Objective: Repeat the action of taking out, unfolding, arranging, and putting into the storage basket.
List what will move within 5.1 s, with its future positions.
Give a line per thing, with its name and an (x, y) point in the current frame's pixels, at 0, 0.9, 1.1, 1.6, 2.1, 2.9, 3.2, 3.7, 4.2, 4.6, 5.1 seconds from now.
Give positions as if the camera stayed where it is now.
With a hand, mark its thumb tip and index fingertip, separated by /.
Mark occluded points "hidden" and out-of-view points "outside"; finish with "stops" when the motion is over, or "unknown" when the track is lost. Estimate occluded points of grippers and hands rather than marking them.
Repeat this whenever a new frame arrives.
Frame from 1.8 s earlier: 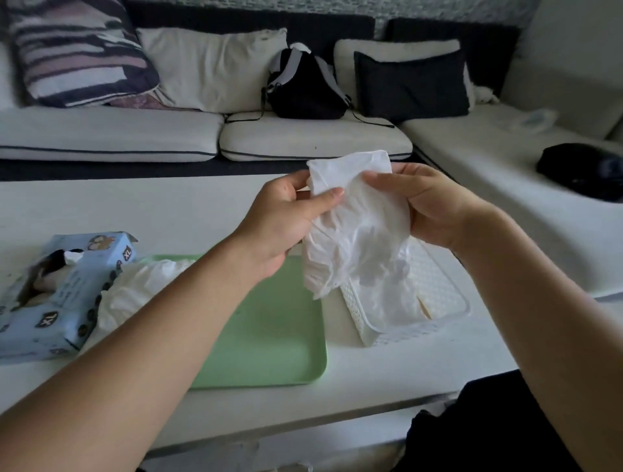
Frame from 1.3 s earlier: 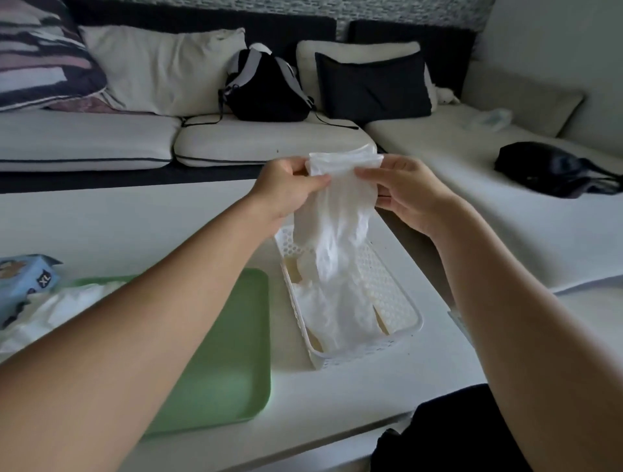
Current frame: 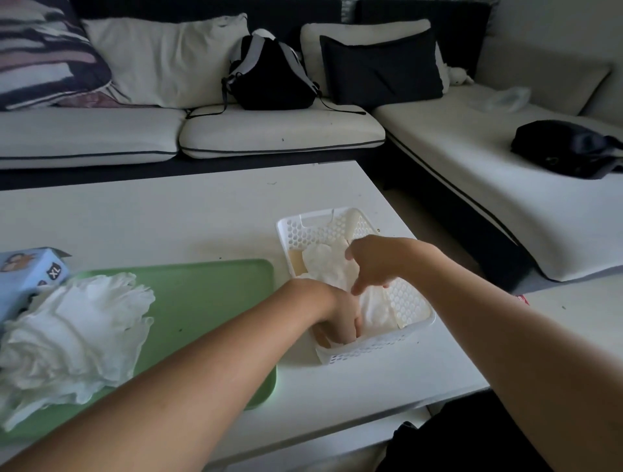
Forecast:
white disposable gloves: (349, 288) (352, 294) (355, 296) (282, 296) stops
white disposable glove: hidden hidden hidden hidden (30, 345) (102, 277) (82, 307) (144, 257) (128, 294) (128, 310) (149, 316)
white disposable glove: hidden hidden hidden hidden hidden hidden hidden (80, 319) outside stops
left hand: (348, 334)/(353, 341) (349, 335)/(355, 334) (347, 332)/(353, 336) (120, 296)/(130, 283) (86, 339)/(83, 295) (91, 328)/(87, 283) (154, 273)/(143, 269) (54, 285)/(26, 267) (168, 252)/(187, 247) (159, 255)/(180, 269) (171, 252)/(177, 256)
right hand: (353, 293)/(356, 269) (342, 289)/(331, 254) (343, 294)/(318, 259) (146, 324)/(150, 310) (107, 349)/(110, 338) (178, 241)/(168, 244) (152, 252)/(135, 257) (197, 219)/(179, 199) (159, 250)/(196, 216) (186, 265)/(185, 266) (204, 268)/(214, 260)

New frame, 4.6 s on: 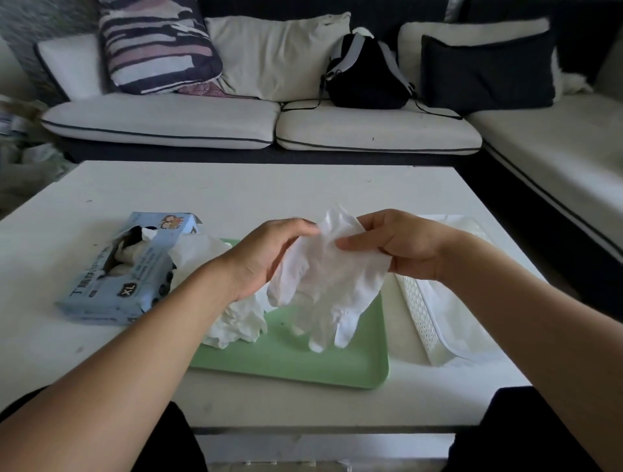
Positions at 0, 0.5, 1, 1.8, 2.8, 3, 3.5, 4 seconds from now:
white disposable glove: (329, 277) (324, 286) (332, 298) (321, 334) (324, 358) stops
white disposable glove: (200, 258) (200, 258) (200, 258) (200, 258) (323, 292) (352, 297) (324, 281) (322, 305)
left hand: (322, 234)/(326, 249) (316, 233)/(321, 238) (301, 314)/(317, 319) (315, 297)/(310, 280) (323, 232)/(320, 225) (318, 237)/(315, 221) (333, 241)/(324, 249) (322, 250)/(322, 255)
right hand: (340, 247)/(331, 247) (341, 252)/(348, 246) (349, 331)/(341, 315) (318, 333)/(317, 309) (325, 256)/(321, 223) (337, 255)/(336, 255) (350, 243)/(356, 219) (339, 269)/(339, 265)

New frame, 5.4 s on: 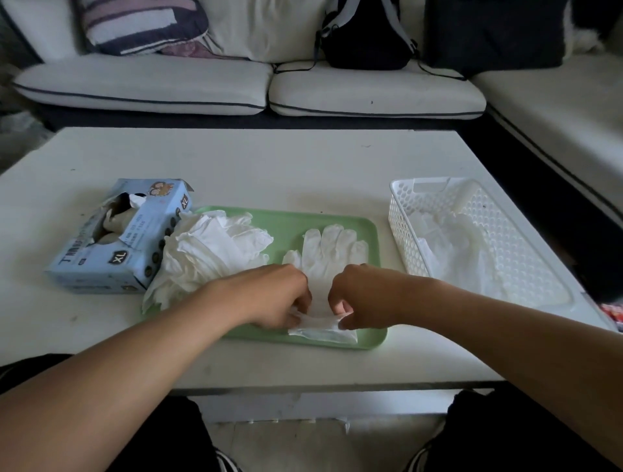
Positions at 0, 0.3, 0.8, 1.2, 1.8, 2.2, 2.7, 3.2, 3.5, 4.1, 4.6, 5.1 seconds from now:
white disposable glove: (324, 292) (324, 292) (325, 284) (344, 256) (340, 243) (375, 213) (527, 215) (495, 177) (484, 241) (484, 263) (470, 268) (468, 269)
white disposable glove: (324, 277) (324, 280) (325, 277) (345, 250) (343, 236) (378, 205) (545, 207) (506, 172) (491, 238) (489, 261) (474, 266) (471, 267)
left hand: (296, 319)/(298, 316) (310, 339)/(298, 324) (326, 333)/(303, 315) (331, 238)/(314, 248) (341, 174)/(320, 208) (357, 132)/(333, 180) (498, 141)/(500, 149) (488, 184)/(484, 167) (463, 279)/(468, 276) (479, 296)/(474, 297) (472, 302)/(498, 312) (467, 310)/(491, 317)
right hand: (335, 322)/(334, 312) (336, 345)/(338, 320) (339, 318)/(331, 314) (375, 235)/(372, 236) (357, 186)/(342, 196) (394, 150)/(379, 158) (552, 116)/(530, 128) (518, 170)/(512, 169) (509, 271)/(504, 268) (486, 252)/(475, 258) (485, 261)/(466, 265) (451, 266)/(430, 226)

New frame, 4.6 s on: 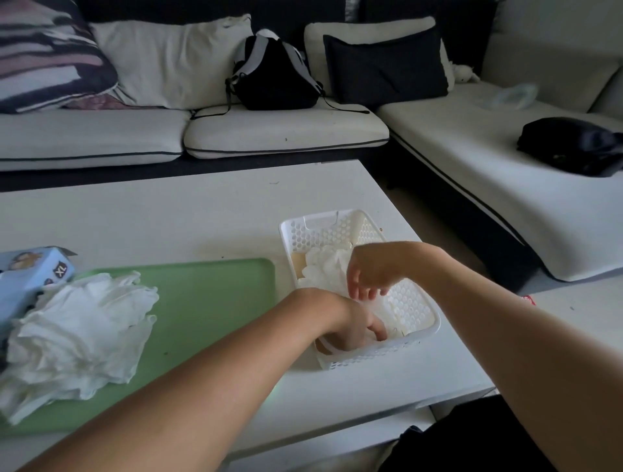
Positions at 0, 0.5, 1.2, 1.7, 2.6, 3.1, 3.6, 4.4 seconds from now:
white disposable glove: (352, 297) (356, 297) (354, 296) (347, 294) (344, 295) (343, 295) (341, 294) (280, 308)
white disposable glove: (352, 295) (357, 296) (354, 295) (343, 293) (340, 293) (338, 294) (338, 293) (205, 311)
left hand: (356, 331)/(385, 335) (354, 341)/(381, 341) (356, 339)/(375, 338) (351, 342)/(373, 339) (328, 336)/(355, 330) (335, 337)/(353, 327) (330, 338)/(358, 312) (95, 334)/(100, 303)
right hand: (368, 287)/(353, 293) (346, 295)/(325, 257) (327, 283)/(313, 254) (305, 267)/(308, 264) (316, 264)/(317, 264) (301, 273)/(303, 263) (354, 309)/(329, 275) (132, 342)/(130, 316)

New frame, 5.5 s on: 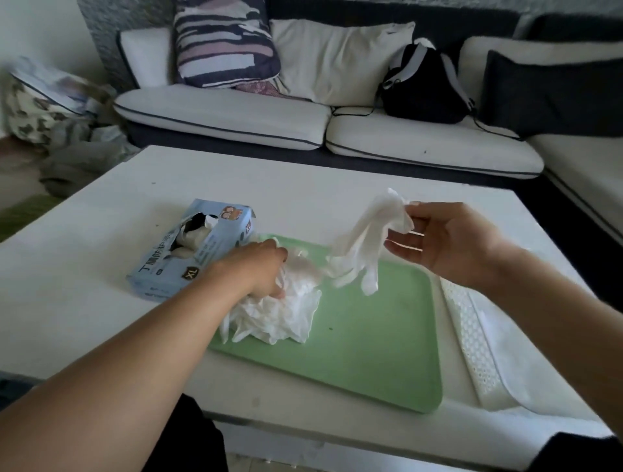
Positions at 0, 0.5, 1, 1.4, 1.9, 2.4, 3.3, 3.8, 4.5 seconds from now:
white disposable glove: (368, 241) (397, 266) (413, 299) (395, 288) (386, 303) (380, 333) (379, 331) (378, 330) (375, 343)
left hand: (284, 294)/(283, 257) (388, 241)/(401, 231) (396, 249)/(381, 269) (377, 222)/(369, 237) (361, 332)/(370, 335) (373, 343)/(362, 326) (359, 380)/(363, 302) (361, 382)/(362, 306) (349, 315)/(359, 279)
right hand: (402, 216)/(398, 212) (401, 238)/(389, 234) (418, 254)/(407, 257) (401, 241)/(411, 246) (397, 345)/(386, 334) (383, 318)/(380, 297) (401, 295)/(397, 283) (390, 281)/(396, 281) (381, 296)/(381, 297)

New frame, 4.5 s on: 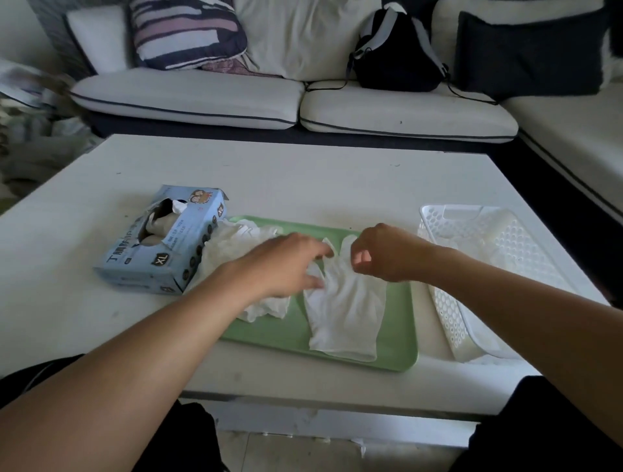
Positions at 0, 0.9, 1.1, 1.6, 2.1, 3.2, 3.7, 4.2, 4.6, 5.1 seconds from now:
white disposable glove: hidden (267, 260) (264, 256) (272, 244) (369, 226) (344, 257) (361, 213) (348, 281) (346, 290) (351, 296)
left hand: (324, 286)/(333, 250) (269, 257)/(269, 241) (266, 259)/(269, 235) (238, 264)/(247, 251) (326, 214)/(320, 181) (342, 216)/(356, 232) (342, 182)/(327, 204) (317, 306)/(332, 311) (316, 319)/(329, 324) (338, 306)/(321, 302)
right hand: (356, 266)/(355, 267) (266, 279)/(272, 271) (262, 268)/(272, 262) (293, 229)/(300, 231) (370, 175)/(368, 175) (388, 235)/(385, 233) (395, 174)/(408, 174) (373, 321)/(379, 314) (367, 341)/(369, 333) (363, 279)/(368, 277)

